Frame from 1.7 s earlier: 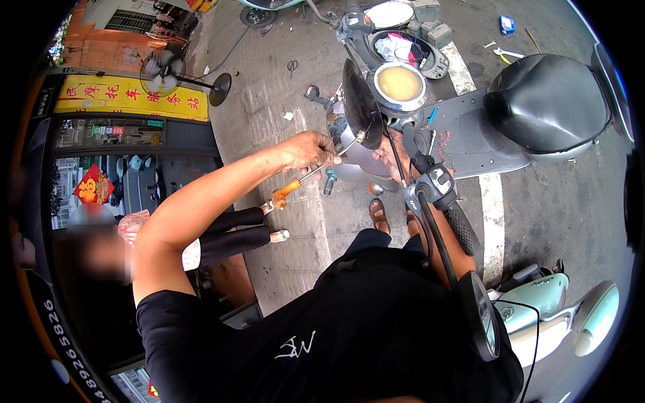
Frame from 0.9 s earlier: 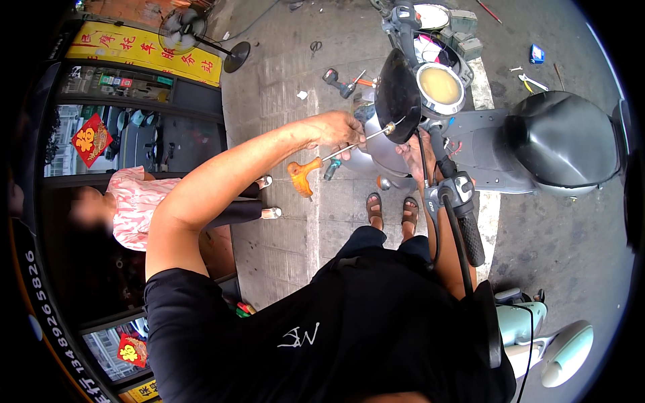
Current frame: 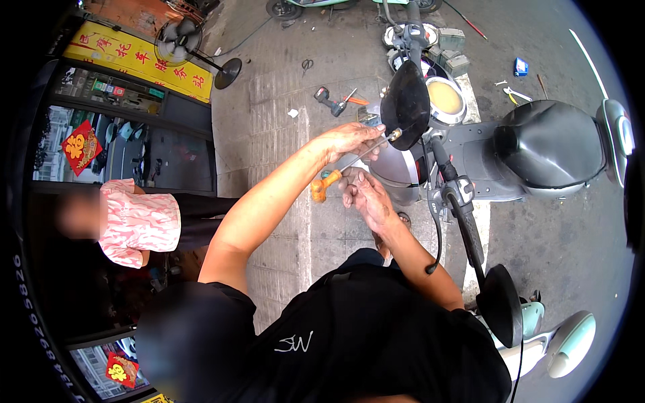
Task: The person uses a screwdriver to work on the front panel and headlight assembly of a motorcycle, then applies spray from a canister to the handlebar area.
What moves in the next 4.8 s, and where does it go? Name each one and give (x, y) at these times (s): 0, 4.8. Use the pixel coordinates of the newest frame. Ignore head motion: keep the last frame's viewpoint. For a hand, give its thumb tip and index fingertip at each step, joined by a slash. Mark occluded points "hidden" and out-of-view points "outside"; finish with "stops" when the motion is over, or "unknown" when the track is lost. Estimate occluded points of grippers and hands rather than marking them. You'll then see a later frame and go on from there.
orange T-handle hex key: (338, 174) (285, 196)
left hand: (381, 131)/(381, 146) (271, 206)/(266, 193)
right hand: (361, 172)/(345, 173) (418, 166)/(412, 165)

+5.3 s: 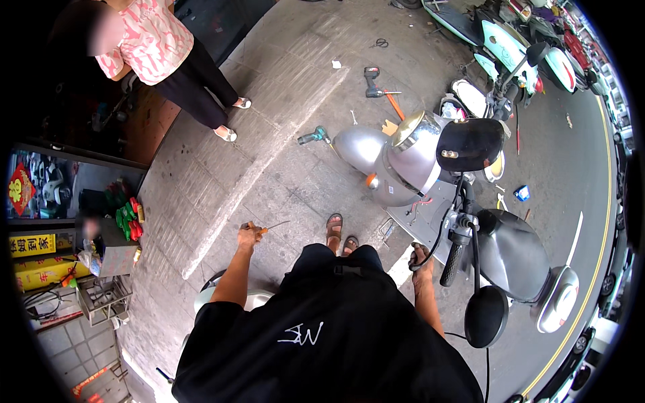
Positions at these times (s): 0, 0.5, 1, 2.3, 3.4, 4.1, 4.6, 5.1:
orange T-handle hex key: (265, 231) (248, 261) (205, 239) hidden hidden (118, 173) hidden hidden
left hand: (258, 227)/(256, 224) (242, 246)/(241, 247) (195, 224)/(198, 228) (182, 207)/(187, 212) (153, 239)/(157, 242) (117, 165)/(119, 167) (127, 124)/(128, 126) (135, 58)/(137, 60)
right hand: (417, 244)/(412, 245) (396, 279)/(395, 280) (368, 239)/(367, 242) (287, 120)/(293, 123) (162, 131)/(166, 131) (160, 106)/(161, 106) (178, 76)/(180, 76) (180, 45)/(181, 46)

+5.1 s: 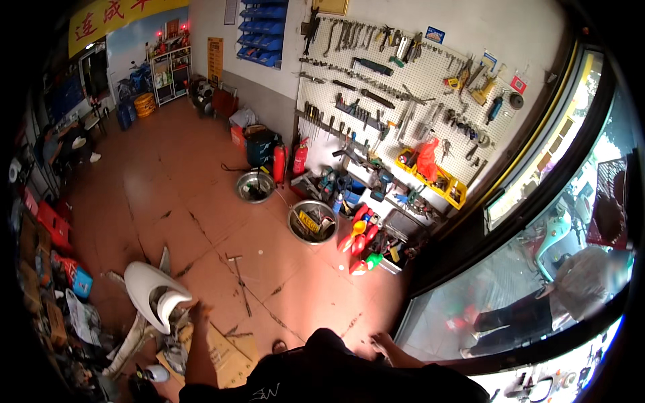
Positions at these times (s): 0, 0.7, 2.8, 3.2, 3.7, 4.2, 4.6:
orange T-handle hex key: hidden (341, 98) (374, 308) outside (468, 374) (507, 399) hidden
metal ring wrench: hidden hidden hidden outside (471, 379) outside hidden
left hand: (197, 297)/(202, 304) (347, 87)/(349, 91) (379, 315)/(375, 313) outside (472, 378)/(470, 376) (511, 400)/(509, 397) unknown
right hand: (368, 333)/(367, 334) (367, 242)/(366, 245) (250, 383)/(247, 380) outside unknown

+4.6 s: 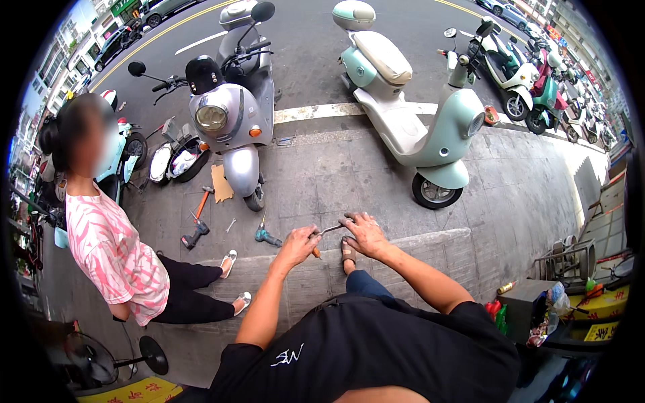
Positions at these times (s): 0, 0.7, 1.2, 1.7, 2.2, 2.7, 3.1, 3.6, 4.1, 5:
orange T-handle hex key: (315, 252) (227, 130) (214, 106) (233, 106) (223, 101) (225, 98) (223, 99) (221, 105) (220, 93) (215, 97)
metal ring wrench: (331, 229) (316, 119) (258, 86) hidden hidden hidden hidden hidden hidden hidden
left hand: (318, 241)/(313, 238) (219, 123)/(215, 123) (203, 101)/(202, 106) (220, 105)/(220, 110) (210, 99)/(211, 105) (212, 98)/(215, 102) (208, 99)/(212, 102) (208, 104)/(212, 106) (212, 92)/(214, 95) (210, 97)/(220, 96)
right hand: (346, 243)/(343, 226) (321, 119)/(324, 122) (267, 84)/(266, 88) (241, 97)/(236, 101) (242, 106)/(235, 111) (243, 87)/(234, 95) (245, 93)/(236, 97) stops

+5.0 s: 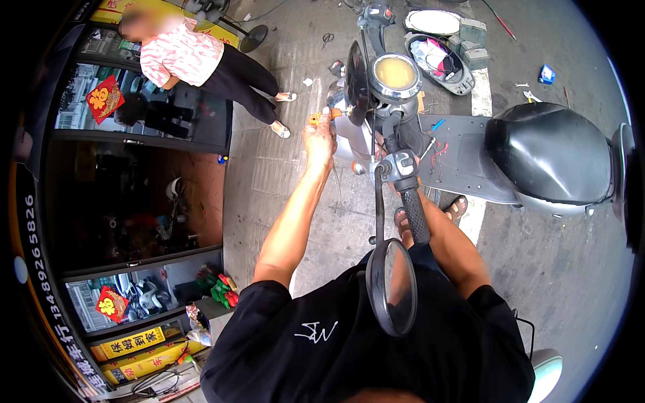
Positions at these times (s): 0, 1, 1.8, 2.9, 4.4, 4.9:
orange T-handle hex key: (321, 119) (326, 142) (309, 105) (320, 138) (309, 112) (306, 114)
left hand: (324, 110)/(329, 126) (322, 117)/(331, 121) (315, 112)/(308, 92) (324, 143)/(322, 122) (317, 110)/(309, 96) (315, 99)/(314, 114)
right hand: (380, 162)/(379, 150) (377, 165)/(377, 154) (369, 158)/(368, 149) (372, 159)/(371, 152) (372, 164)/(370, 160) (359, 170)/(356, 166)

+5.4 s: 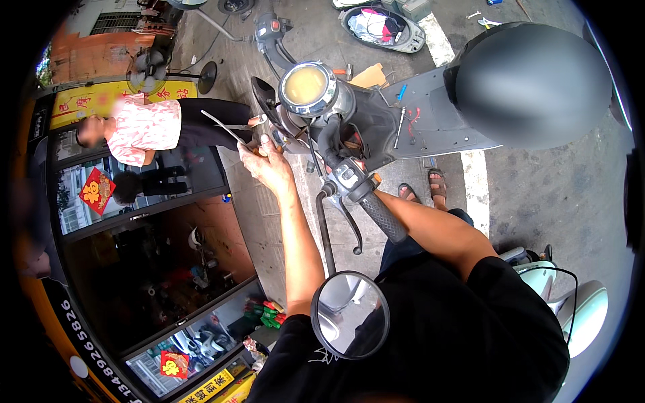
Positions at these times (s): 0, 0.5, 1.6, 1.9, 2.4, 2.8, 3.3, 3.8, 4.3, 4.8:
orange T-handle hex key: (250, 147) (252, 151) (270, 256) (240, 227) (194, 177) (195, 120) (221, 80) (233, 137) (226, 128) (234, 140)
metal ring wrench: hidden hidden (420, 201) (276, 198) (191, 180) (189, 130) (212, 78) (289, 78) hidden hidden
left hand: (263, 138)/(245, 141) (237, 156)/(248, 153) (266, 257)/(268, 253) (240, 225)/(244, 223) (191, 179)/(197, 175) (188, 130)/(194, 130) (205, 83)/(218, 83) (280, 72)/(291, 77) (297, 94)/(311, 105) (309, 74)/(318, 102)
right hand: (330, 176)/(327, 174) (327, 178)/(325, 177) (421, 208)/(420, 202) (285, 208)/(285, 202) (201, 189)/(201, 184) (194, 128)/(202, 120) (215, 85)/(226, 79) (223, 135)/(246, 141) (221, 119)/(230, 132) (228, 135)/(241, 144)

